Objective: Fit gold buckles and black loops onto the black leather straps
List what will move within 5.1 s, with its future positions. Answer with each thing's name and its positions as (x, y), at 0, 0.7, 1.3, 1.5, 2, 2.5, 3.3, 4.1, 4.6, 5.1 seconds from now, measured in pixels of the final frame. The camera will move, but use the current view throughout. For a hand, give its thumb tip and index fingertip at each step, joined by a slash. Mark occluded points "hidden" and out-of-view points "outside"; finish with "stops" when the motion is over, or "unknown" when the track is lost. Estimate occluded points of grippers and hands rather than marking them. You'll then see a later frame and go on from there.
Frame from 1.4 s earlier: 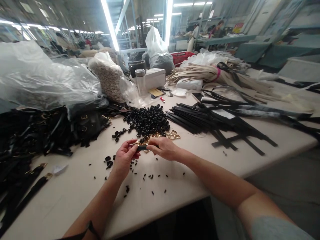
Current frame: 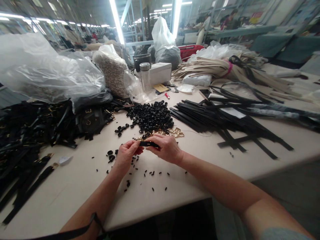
black leather strap: (150, 144) (152, 147) (156, 147) (160, 145) (159, 145) (157, 141) (159, 144) (161, 134) (163, 137) (164, 137)
small black loop: hidden hidden hidden (109, 153) (111, 145) (144, 139) (147, 143) hidden hidden hidden
left hand: (139, 141)/(140, 146) (146, 145)/(147, 150) (136, 147)/(137, 149) (110, 148)/(110, 149) (115, 148)/(110, 149) (143, 140)/(142, 142) (149, 146)/(146, 143) (142, 143)/(140, 142) (150, 144)/(150, 144) (144, 144)/(145, 144)
right hand: (147, 147)/(146, 141) (147, 148)/(147, 144) (149, 145)/(151, 146) (151, 142)/(152, 143) (151, 143)/(152, 144) (151, 140)/(152, 141) (147, 145)/(145, 134) (156, 135)/(159, 138) stops

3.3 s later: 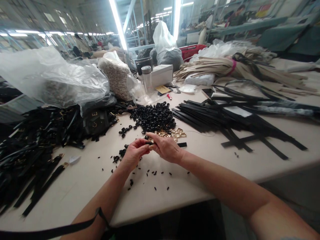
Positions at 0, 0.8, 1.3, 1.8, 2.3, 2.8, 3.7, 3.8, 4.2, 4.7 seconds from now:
black leather strap: (161, 144) (163, 134) (166, 138) (166, 137) (167, 137) (153, 141) (152, 148) stops
gold buckle: hidden hidden hidden hidden (142, 141) (141, 140) (148, 147) stops
left hand: (151, 146)/(149, 144) (144, 143)/(142, 142) (152, 144)/(153, 145) (147, 145)/(148, 144) (144, 141)/(142, 140) (140, 141)/(138, 139) (143, 140)/(146, 142) (145, 142)/(147, 141) (146, 145)/(146, 141) (149, 147)/(146, 145)
right hand: (150, 146)/(147, 134) (158, 136)/(161, 139) (158, 136)/(160, 139) (159, 135)/(162, 137) (159, 135)/(160, 138) (156, 144)/(152, 145) (151, 149)/(151, 151) (151, 147)/(151, 149) (151, 149)/(149, 152) (149, 150)/(153, 155)

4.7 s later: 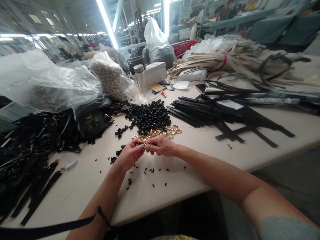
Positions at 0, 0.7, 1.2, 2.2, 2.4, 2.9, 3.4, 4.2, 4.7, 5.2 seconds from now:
black leather strap: (149, 145) (149, 144) (148, 145) (149, 142) (146, 141) (149, 149) (146, 147) (143, 121) (145, 119) (143, 123)
left hand: (145, 145)/(142, 144) (142, 143)/(139, 142) (147, 145)/(144, 145) (144, 143)/(142, 142) (136, 139)/(142, 141) (147, 148)/(145, 147) (146, 147)/(146, 148) (149, 143)/(149, 144) (130, 134)/(129, 135) (140, 134)/(139, 135)
right hand: (145, 148)/(149, 153) (150, 147)/(149, 150) (149, 147)/(147, 150) (149, 143)/(151, 146) (149, 142)/(151, 146) (149, 149)/(151, 153) (149, 139)/(149, 140) (146, 139)/(145, 140) (150, 131)/(154, 134) (149, 133)/(153, 136)

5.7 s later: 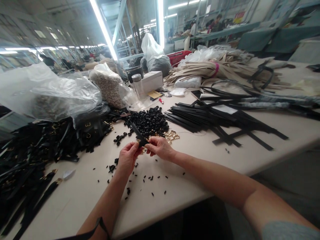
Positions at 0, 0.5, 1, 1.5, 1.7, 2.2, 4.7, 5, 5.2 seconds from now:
black leather strap: (138, 134) (136, 137) (137, 135) (130, 151) (131, 150) (127, 151) hidden hidden hidden
left hand: (139, 143)/(138, 145) (142, 148)/(140, 144) (146, 151)/(144, 147) (145, 158)/(146, 150) (146, 159)/(147, 150) (142, 155)/(142, 150) unknown
right hand: (143, 146)/(147, 148) (145, 150)/(148, 151) (144, 151)/(144, 150) (144, 157)/(145, 158) (144, 156)/(146, 158) (145, 154)/(148, 156) (166, 119)/(166, 118) (176, 115)/(175, 116) (175, 120)/(177, 119)

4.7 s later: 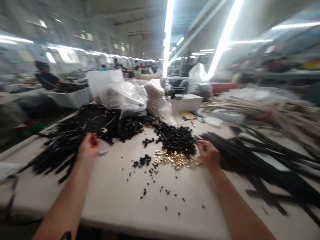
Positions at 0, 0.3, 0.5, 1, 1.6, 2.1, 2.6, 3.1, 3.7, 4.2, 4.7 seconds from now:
right hand: (200, 144)/(198, 143) (210, 144)/(208, 145) (207, 148)/(208, 148) (208, 149)/(208, 148) (210, 146)/(211, 148) (179, 156)/(176, 159) (172, 163)/(172, 159) (172, 163)/(173, 160) (174, 162)/(175, 163) (174, 162)/(175, 160) (175, 160)/(175, 164)

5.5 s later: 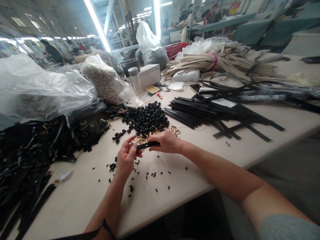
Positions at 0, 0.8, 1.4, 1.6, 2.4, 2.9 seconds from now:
left hand: (136, 144)/(135, 136) (137, 145)/(135, 137) (139, 145)/(138, 138) (143, 147)/(143, 144) (141, 146)/(143, 152) (142, 145)/(144, 149)

